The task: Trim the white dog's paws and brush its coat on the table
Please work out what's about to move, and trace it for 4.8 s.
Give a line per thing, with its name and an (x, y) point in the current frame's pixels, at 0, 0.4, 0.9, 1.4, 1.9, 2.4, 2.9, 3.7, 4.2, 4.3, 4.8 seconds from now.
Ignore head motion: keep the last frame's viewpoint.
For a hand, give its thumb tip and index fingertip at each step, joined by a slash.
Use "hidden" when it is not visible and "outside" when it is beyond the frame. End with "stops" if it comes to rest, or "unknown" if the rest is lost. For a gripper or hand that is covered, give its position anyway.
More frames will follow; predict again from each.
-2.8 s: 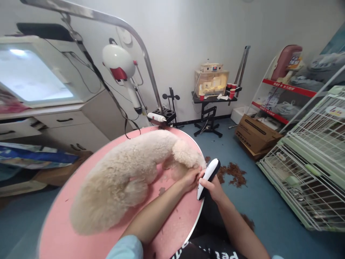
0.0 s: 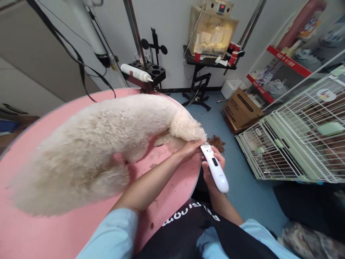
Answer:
white and black electric pet trimmer: (215, 168) (222, 170) (219, 167) (216, 176) (228, 155) (230, 158) (224, 170) (217, 165) (215, 175) (216, 179) (212, 175)
fluffy white dog: (111, 137) (111, 135) (116, 130) (127, 120) (125, 119) (129, 117) (132, 116) (134, 117) (130, 121) (129, 122) (141, 108)
left hand: (206, 140)/(204, 143) (208, 141)/(205, 141) (209, 142)/(205, 142) (208, 141)/(204, 141) (207, 141)/(205, 142) (208, 143)/(206, 141) (208, 143)/(203, 145) (210, 139)/(206, 143) (213, 142)/(209, 142) stops
right hand: (206, 163)/(214, 155) (208, 163)/(220, 159) (204, 161)/(217, 156) (206, 168)/(209, 164) (213, 158)/(215, 148) (217, 160)/(223, 153) (210, 162)/(221, 160) (206, 159)/(216, 155) (205, 167)/(212, 166) (205, 168)/(213, 167) (205, 166)/(210, 165)

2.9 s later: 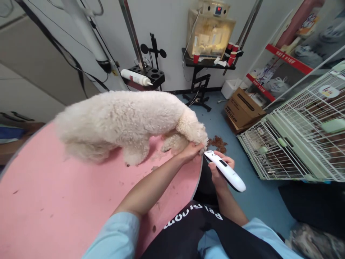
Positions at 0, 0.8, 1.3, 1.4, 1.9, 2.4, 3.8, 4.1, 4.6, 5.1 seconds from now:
white and black electric pet trimmer: (225, 170) (218, 166) (216, 177) (217, 180) (213, 177) (232, 155) (218, 175) (217, 175) (220, 171) (235, 170)
fluffy white dog: (132, 120) (134, 121) (131, 125) (130, 125) (141, 111) (143, 111) (154, 116) (156, 116) (138, 109) (136, 107)
left hand: (208, 144)/(204, 146) (210, 140)/(207, 144) (214, 143)/(209, 143) (214, 143)/(210, 142) (215, 143)/(210, 143) (215, 143)/(212, 141) (221, 143)/(218, 141) stops
right hand: (211, 163)/(222, 161) (207, 160)/(217, 155) (206, 169)/(213, 168) (206, 169)/(214, 168) (207, 167)/(211, 166) (217, 158)/(218, 148) (211, 169)/(215, 164) (212, 168)/(215, 164) (214, 164)/(216, 157) (221, 165)/(228, 159)

